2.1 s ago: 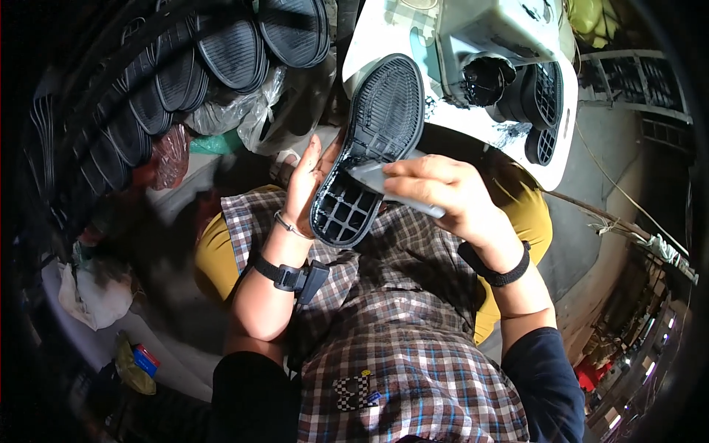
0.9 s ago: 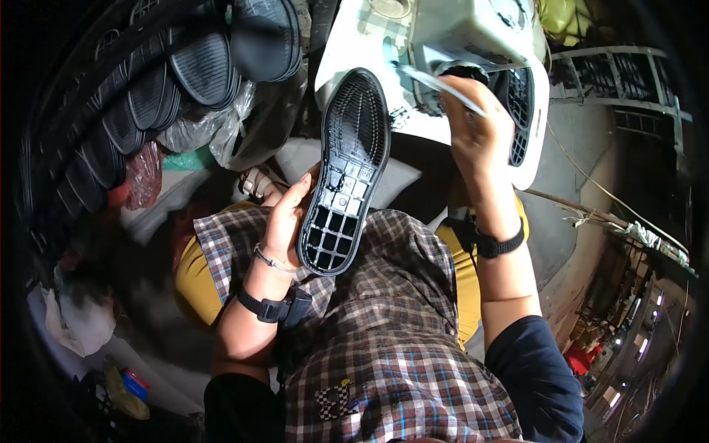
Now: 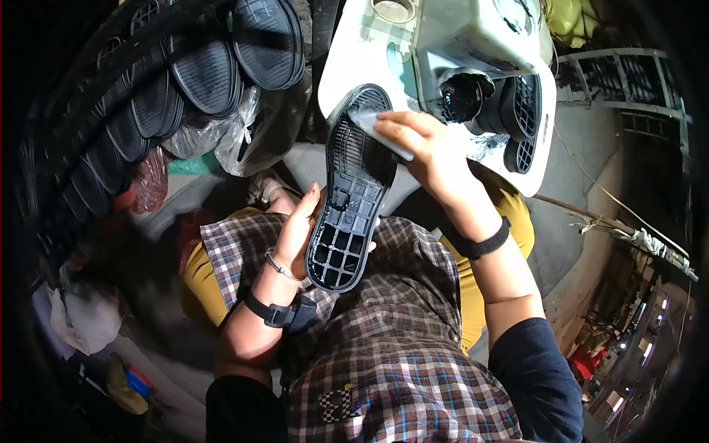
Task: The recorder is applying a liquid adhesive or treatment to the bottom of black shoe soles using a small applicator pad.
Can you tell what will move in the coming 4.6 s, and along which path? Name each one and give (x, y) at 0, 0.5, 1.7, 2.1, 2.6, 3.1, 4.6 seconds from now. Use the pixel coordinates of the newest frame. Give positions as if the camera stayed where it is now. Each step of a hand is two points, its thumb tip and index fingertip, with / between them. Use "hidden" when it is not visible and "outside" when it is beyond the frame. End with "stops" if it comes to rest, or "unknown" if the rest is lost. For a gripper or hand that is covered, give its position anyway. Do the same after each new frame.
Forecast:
black rubber shoe sole: (352, 188) (356, 186) (360, 186) (297, 155) (283, 157) (301, 165) (316, 185)
translucent flat applicator pad: (377, 131) (386, 113) (387, 98) (486, 111) (484, 116) (300, 256) (429, 156)
left hand: (314, 182)/(364, 191) (320, 184)/(372, 192) (325, 189)/(369, 195) (298, 193)/(329, 154) (276, 147)/(303, 119) (240, 151)/(305, 123) (260, 156)/(310, 124)
right hand: (405, 145)/(383, 127) (409, 130)/(392, 109) (402, 117)/(396, 100) (486, 115)/(489, 108) (494, 117)/(486, 116) (344, 261)/(314, 250) (443, 169)/(440, 153)

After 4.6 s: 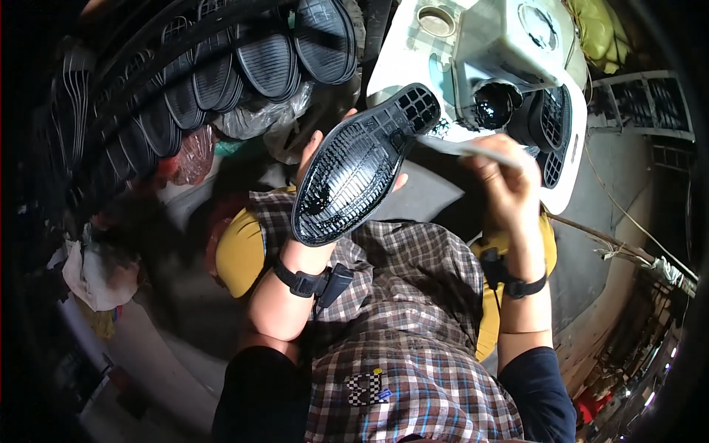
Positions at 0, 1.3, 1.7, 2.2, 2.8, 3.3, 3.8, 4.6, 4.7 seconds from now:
black rubber shoe sole: (361, 166) (348, 171) (347, 170) (349, 168) (359, 174) (356, 175) (354, 170) (367, 177) (371, 178)
translucent flat applicator pad: (463, 150) (393, 152) (407, 134) (420, 120) (442, 114) (400, 151) (428, 114) (447, 126) (449, 143)
left hand: (314, 133)/(361, 112) (302, 142)/(349, 122) (297, 144)/(338, 123) (297, 142)/(354, 126) (313, 148)/(350, 128) (315, 146)/(354, 128) (319, 152)/(362, 132) (325, 152)/(364, 132) (326, 155)/(364, 133)
right hand: (474, 162)/(472, 147) (427, 165)/(406, 140) (437, 150)/(416, 122) (446, 138)/(427, 115) (456, 128)/(446, 113) (427, 164)/(411, 141) (453, 132)/(435, 109) (468, 141)/(453, 125) (469, 158)/(453, 141)

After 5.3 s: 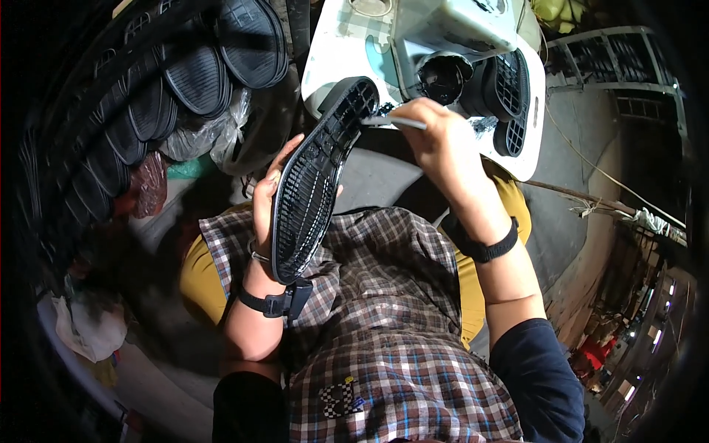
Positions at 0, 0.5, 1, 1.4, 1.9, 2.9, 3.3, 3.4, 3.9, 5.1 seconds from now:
black rubber shoe sole: (318, 179) (307, 177) (297, 189) (317, 200) (454, 161) (520, 72) stops
translucent flat applicator pad: (392, 122) (342, 168) (385, 119) (446, 152) (493, 236) (535, 122) (519, 120) (521, 130) (504, 209) (463, 92)
black rubber shoe sole: (511, 134) (511, 134) (511, 134) (511, 134) (511, 134) (511, 134) (508, 94) (503, 104) (478, 180) (338, 161)
left hand: (270, 169)/(301, 136) (263, 159)/(314, 148) (261, 156)/(313, 138) (259, 193)/(311, 176) (380, 145)/(437, 148) (482, 129)/(464, 95) (493, 138)/(475, 113) (487, 137)/(467, 114) (465, 191)/(459, 181) (322, 187)/(330, 147)
right hand: (413, 136)/(395, 119) (360, 187)/(338, 170) (403, 132)/(396, 119) (462, 162)/(437, 140) (514, 240)/(489, 215) (547, 135)/(538, 122) (534, 138)/(529, 129) (532, 146)/(528, 136) (516, 216)/(504, 205) (464, 98)/(465, 87)

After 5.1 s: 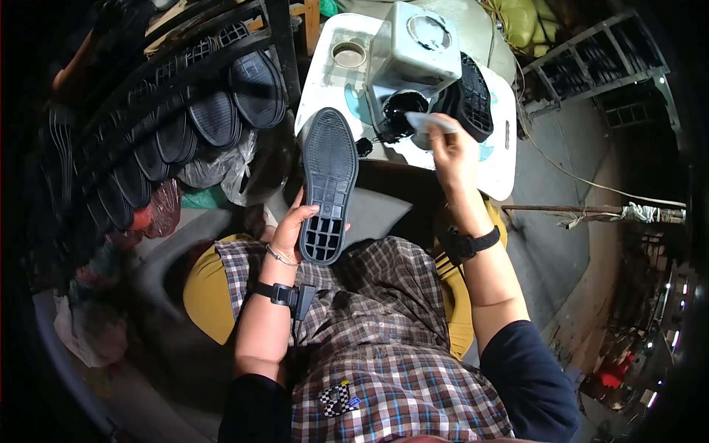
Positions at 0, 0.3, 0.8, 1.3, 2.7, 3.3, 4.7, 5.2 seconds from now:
translucent flat applicator pad: (430, 123) (435, 134) (362, 126) (355, 133) (341, 219) (343, 154) (334, 178) (331, 154)
black rubber shoe sole: (328, 185) (332, 186) (331, 186) (329, 183) (328, 178) (327, 184) (315, 195) (318, 194)
left hand: (316, 208)/(323, 177) (319, 208)/(324, 178) (299, 196)/(318, 182) (293, 195)/(317, 183) (283, 187)/(315, 175) (282, 186)/(322, 175) (286, 196)/(322, 193) (295, 199)/(330, 195)
right hand: (431, 128)/(431, 119) (435, 131)/(433, 126) (365, 123)/(365, 119) (356, 128)/(355, 130) (341, 215)/(345, 202) (347, 149)/(351, 144) (359, 182)/(334, 173) (356, 160)/(330, 147)

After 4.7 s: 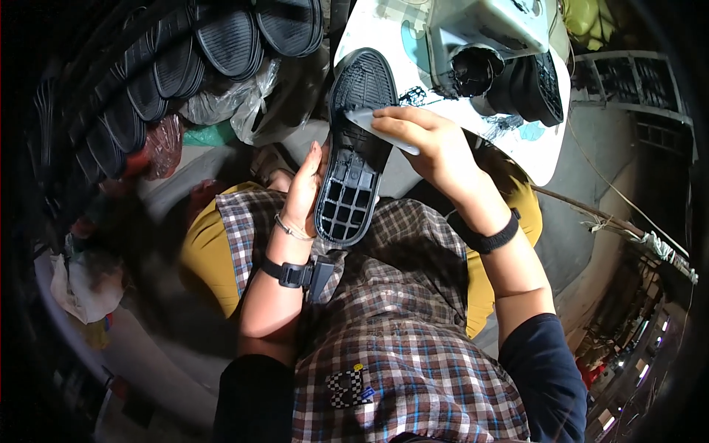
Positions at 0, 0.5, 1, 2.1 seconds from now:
translucent flat applicator pad: (378, 128) (377, 98) (386, 70) (500, 85)
black rubber shoe sole: (357, 150) (364, 152) (367, 151) (324, 96)
left hand: (311, 142)/(356, 142) (322, 147)/(365, 146) (328, 148)/(378, 153) (329, 146)/(357, 114)
right hand: (408, 139)/(380, 124) (407, 111)/(379, 89) (418, 84)/(389, 65) (503, 86)/(504, 82)

